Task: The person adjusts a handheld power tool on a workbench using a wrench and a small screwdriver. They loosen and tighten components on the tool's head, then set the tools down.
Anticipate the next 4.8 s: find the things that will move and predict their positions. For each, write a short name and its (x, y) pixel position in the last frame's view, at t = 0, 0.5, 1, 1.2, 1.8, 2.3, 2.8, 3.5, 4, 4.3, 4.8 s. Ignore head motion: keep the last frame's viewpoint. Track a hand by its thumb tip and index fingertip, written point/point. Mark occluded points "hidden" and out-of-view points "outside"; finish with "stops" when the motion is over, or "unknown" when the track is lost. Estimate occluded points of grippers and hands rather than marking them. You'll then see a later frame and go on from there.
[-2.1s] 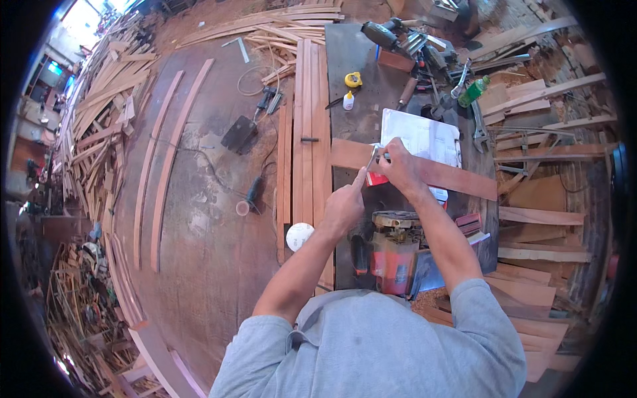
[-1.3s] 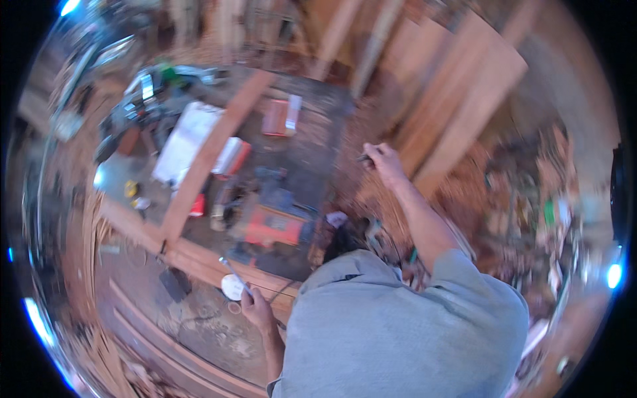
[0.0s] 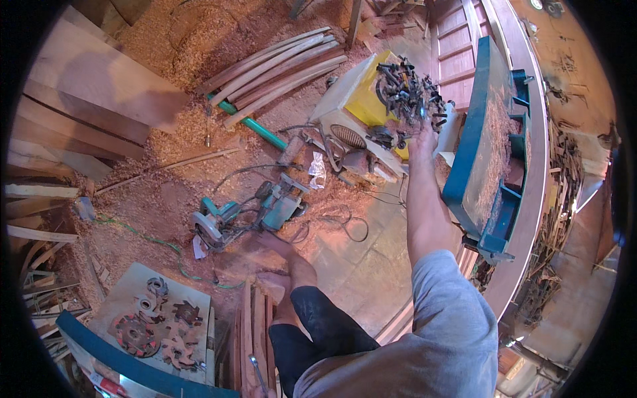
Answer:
silver combination wrench: (260, 378) (276, 394) outside outside outside stops
left hand: (271, 390)/(263, 385) (288, 395)/(287, 391) outside outside outside outside outside outside outside outside outside
right hand: (428, 117)/(431, 120) (326, 216)/(327, 216) outside outside outside outside outside outside outside outside outside

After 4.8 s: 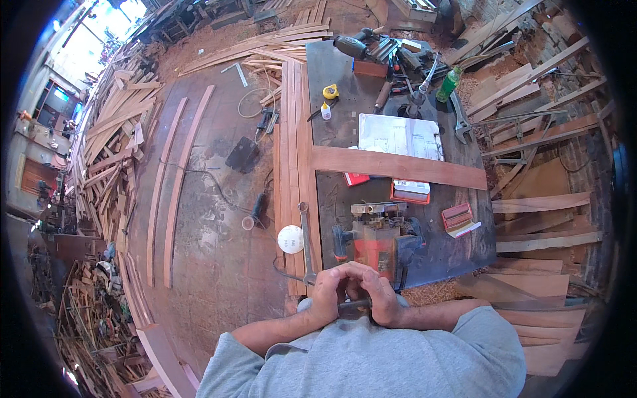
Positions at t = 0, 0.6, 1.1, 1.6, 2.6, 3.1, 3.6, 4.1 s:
silver combination wrench: (307, 245) (307, 245) (307, 245) (302, 231) (300, 181) (302, 181) (307, 183) (306, 187)
dark straight router bit: hidden hidden (353, 212) (331, 186) (322, 194) stops
black collet nut: hidden hidden (358, 213) (334, 186) (325, 195) stops
left hand: (331, 267)/(365, 278) (352, 291)/(362, 294) (312, 220)/(315, 225) (313, 252)/(303, 243) (311, 218)/(307, 190) (312, 217)/(308, 189) (315, 220)/(311, 193) (313, 223)/(311, 195)
right hand: (366, 272)/(340, 275) (358, 286)/(357, 310) (345, 220)/(345, 216) (327, 192)/(331, 183) (318, 198)/(323, 193) stops

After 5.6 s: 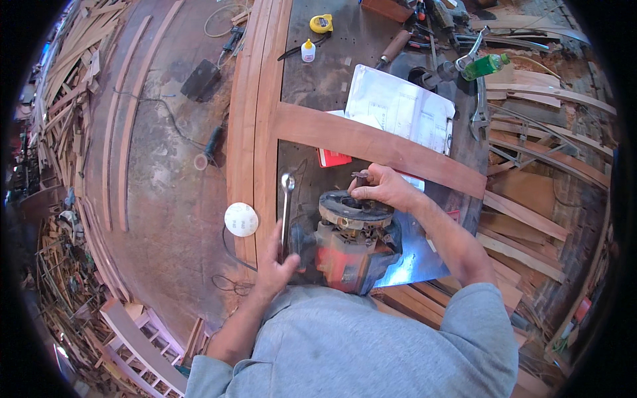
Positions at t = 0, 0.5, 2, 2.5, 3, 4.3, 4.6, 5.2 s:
silver combination wrench: (285, 219) (287, 216) (301, 183) stops
red and grey plunge router: (350, 246) (350, 246) (348, 233) (349, 233) (348, 233) stops
dark straight router bit: (358, 176) (358, 185) (385, 170) (384, 167) (383, 165) (389, 176) (385, 173) hidden
left hand: (297, 254)/(282, 220) (305, 251)/(291, 228) (315, 212)/(308, 198) stops
right hand: (354, 193)/(359, 186) (359, 206)/(360, 195) (382, 184)/(378, 175) (382, 184)/(374, 176) (379, 177)/(380, 172) (386, 193)/(377, 183) (382, 190)/(375, 181) (380, 178)/(386, 172)

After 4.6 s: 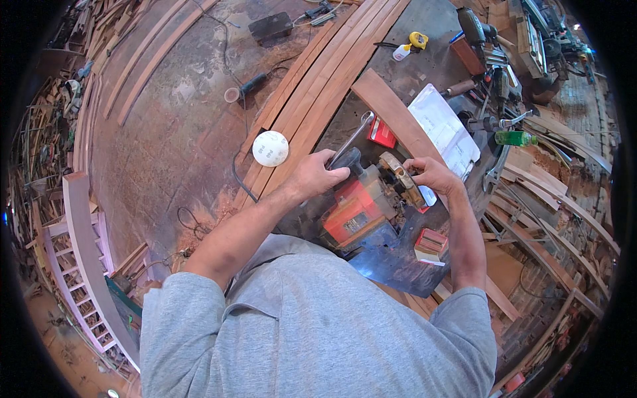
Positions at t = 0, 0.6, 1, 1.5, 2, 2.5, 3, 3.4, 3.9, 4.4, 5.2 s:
silver combination wrench: (347, 142) (347, 143) (348, 143) (347, 143) (348, 143) (348, 144) (329, 162) (304, 214) (304, 214) (304, 214) (307, 209)
dark straight router bit: (413, 172) hidden hidden hidden hidden hidden (416, 167) (410, 207) (311, 155) (299, 207) (287, 165)
black collet nut: hidden hidden hidden hidden hidden hidden (418, 175) (407, 213) (308, 155) (299, 207) (292, 165)
left hand: (344, 172)/(338, 161) (344, 172)/(338, 161) (345, 172)/(338, 161) (345, 172)/(338, 162) (345, 172)/(339, 161) (345, 172)/(338, 161) (333, 187)/(324, 183) (309, 203)/(308, 179) (316, 172)/(321, 163) (301, 214)/(312, 207) (286, 165)/(290, 161)
right hand: (404, 184)/(401, 175) (405, 176)/(409, 175) (402, 178)/(405, 174) (402, 179)/(408, 175) (402, 171)/(408, 173) (403, 181)/(405, 175) (419, 161)/(415, 166) (408, 221)/(406, 221) (365, 256)/(367, 258) (407, 238)/(400, 245) (282, 218)/(293, 220)

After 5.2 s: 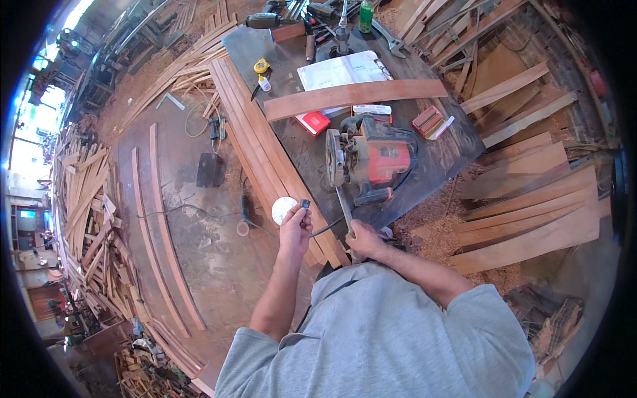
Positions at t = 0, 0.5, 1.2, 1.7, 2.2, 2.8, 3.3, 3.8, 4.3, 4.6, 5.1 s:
silver combination wrench: (345, 211) (432, 207) (435, 154) stops
red and grey plunge router: (372, 159) (372, 159) (360, 167) stops
dark straight router bit: (304, 207) (315, 168) hidden hidden hidden hidden hidden hidden hidden hidden hidden
black collet nut: (306, 204) (317, 166) hidden hidden hidden hidden hidden hidden hidden hidden hidden
left hand: (303, 208)/(303, 204) (316, 168)/(317, 164) (320, 168)/(321, 166) (319, 169)/(321, 167) (324, 169)/(328, 159) (327, 166)/(327, 161) (323, 166)/(326, 162) (324, 171)/(327, 168) (322, 167)/(326, 159) (323, 168)/(326, 166) (324, 160)/(326, 160)
right hand: (343, 235)/(351, 229) (420, 238)/(421, 244) (377, 125)/(387, 126) (364, 121)/(374, 128) stops

